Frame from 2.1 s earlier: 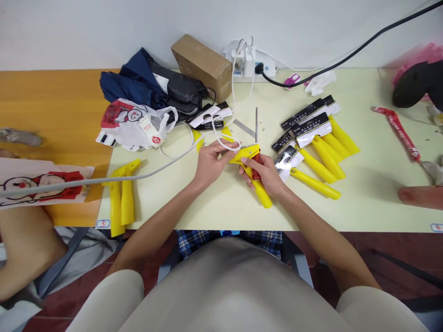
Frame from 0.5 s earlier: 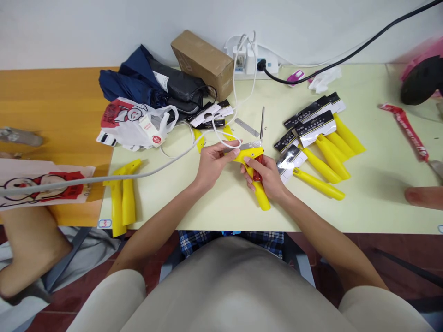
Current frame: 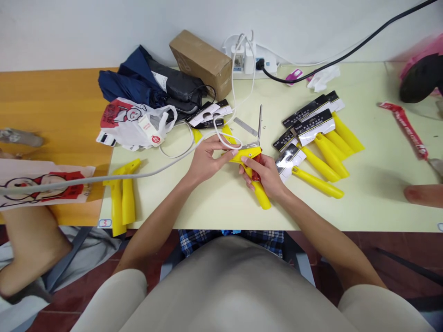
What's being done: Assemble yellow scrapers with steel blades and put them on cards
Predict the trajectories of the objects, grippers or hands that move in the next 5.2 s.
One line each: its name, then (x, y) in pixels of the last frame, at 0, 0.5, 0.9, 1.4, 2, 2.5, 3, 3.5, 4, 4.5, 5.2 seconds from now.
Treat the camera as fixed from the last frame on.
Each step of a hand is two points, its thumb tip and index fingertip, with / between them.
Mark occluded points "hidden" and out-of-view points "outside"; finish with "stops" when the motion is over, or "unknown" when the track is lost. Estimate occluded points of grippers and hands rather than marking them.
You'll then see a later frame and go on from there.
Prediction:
red-handled screwdriver: (258, 152) (253, 154) (254, 154) (257, 153) (258, 151) (256, 153) (256, 153) (256, 152) (257, 151) (258, 151) (264, 143)
left hand: (238, 152)/(241, 145) (240, 153)/(240, 150) (237, 157)/(239, 149) (244, 156)/(240, 148) (241, 152)/(243, 147) (241, 153)/(238, 146) (243, 157)/(240, 146) (245, 158)/(242, 147) (245, 159)/(245, 146) (238, 151)/(238, 143) (230, 146)/(227, 142)
right hand: (242, 158)/(242, 167) (236, 164)/(239, 175) (237, 163)/(239, 174) (241, 157)/(241, 165) (244, 154)/(242, 163) (242, 155)/(242, 164) (241, 158)/(241, 166) (244, 156)/(243, 166) (241, 158)/(241, 166) (242, 159)/(243, 165) (250, 153)/(251, 160)

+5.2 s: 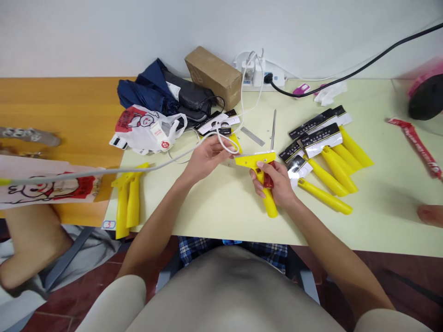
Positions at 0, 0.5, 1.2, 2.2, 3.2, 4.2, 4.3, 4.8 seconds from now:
yellow plastic scraper: (262, 180) (275, 172) (296, 202) (258, 194) (223, 171) (208, 160) (214, 167) (239, 178)
red-handled screwdriver: (271, 154) (288, 149) (316, 169) (276, 156) (242, 143) (229, 147) (262, 130) (246, 124)
left hand: (237, 155)/(233, 151) (235, 168)/(232, 167) (293, 186)/(314, 172) (266, 178)/(266, 153) (235, 157)/(229, 148) (216, 148)/(217, 138) (225, 156)/(228, 150) (253, 171)/(254, 158)
right hand: (256, 163)/(256, 170) (273, 151)/(272, 158) (300, 172)/(296, 180) (260, 176)/(259, 183) (245, 159)/(256, 171) (241, 165)/(243, 166) (253, 161)/(264, 164) (257, 157)/(261, 157)

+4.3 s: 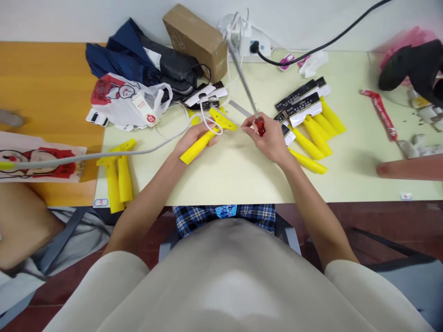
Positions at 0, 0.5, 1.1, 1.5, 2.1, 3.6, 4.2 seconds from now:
yellow plastic scraper: (205, 138) (230, 147) (224, 146) (226, 148) (225, 152) (217, 145) (219, 144)
red-handled screwdriver: (250, 97) (234, 90) (254, 82) (262, 82) (251, 84) (241, 90) (338, 165)
left hand: (216, 127)/(218, 121) (243, 138)/(243, 128) (238, 136)/(241, 127) (238, 136)/(239, 128) (241, 134)/(234, 136) (223, 121)/(220, 122) (225, 124)/(222, 126)
right hand: (242, 129)/(253, 132) (246, 126)/(250, 126) (237, 123)/(254, 124) (239, 122)/(257, 123) (233, 133)/(255, 126) (228, 126)/(233, 116) (326, 174)/(323, 183)

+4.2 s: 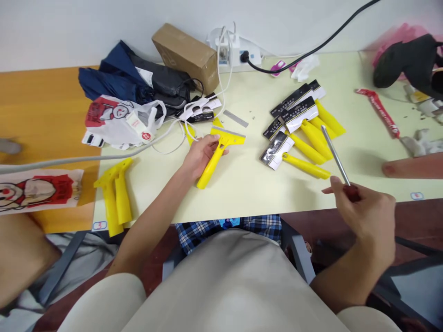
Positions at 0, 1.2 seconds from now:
red-handled screwdriver: (341, 170) (223, 94)
right hand: (329, 181)/(328, 189) (223, 133)/(229, 131)

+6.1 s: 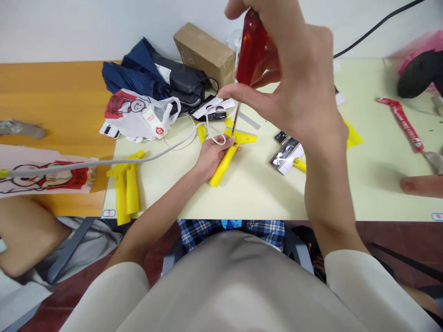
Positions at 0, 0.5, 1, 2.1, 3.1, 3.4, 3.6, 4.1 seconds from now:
red-handled screwdriver: (243, 81) (239, 97) (304, 44) (366, 90) (300, 126) (294, 125) (288, 125) (305, 108)
right hand: (217, 90)/(225, 29) (209, 96)/(246, 24) (277, 41)/outside (336, 112)/(357, 78) (318, 128)/(305, 127) (312, 125)/(297, 124) (304, 125)/(290, 124) (294, 112)/(292, 90)

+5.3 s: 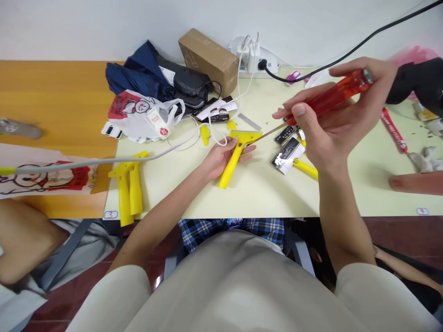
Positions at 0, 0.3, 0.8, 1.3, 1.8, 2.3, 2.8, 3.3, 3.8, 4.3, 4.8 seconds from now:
red-handled screwdriver: (308, 111) (315, 110) (291, 104) (285, 107) (279, 116) (282, 113) (272, 110) (255, 88) (251, 90) (257, 88) (248, 94)
left hand: (240, 139)/(236, 141) (239, 139)/(235, 140) (240, 139)/(237, 140) (240, 139)/(240, 140) (241, 138)/(237, 141) (240, 138)/(238, 139) (241, 138)/(236, 141) (242, 138)/(235, 142) (243, 139)/(234, 141) (246, 148)/(232, 141) (243, 148)/(231, 141)
right hand: (298, 104)/(338, 80) (302, 104)/(344, 76) (279, 98)/(316, 63) (271, 105)/(301, 69) (254, 125)/(282, 66) (257, 124)/(288, 62) (256, 133)/(267, 82) (246, 112)/(244, 9) (245, 99)/(234, 26) (249, 85)/(251, 54) (241, 84)/(246, 75)

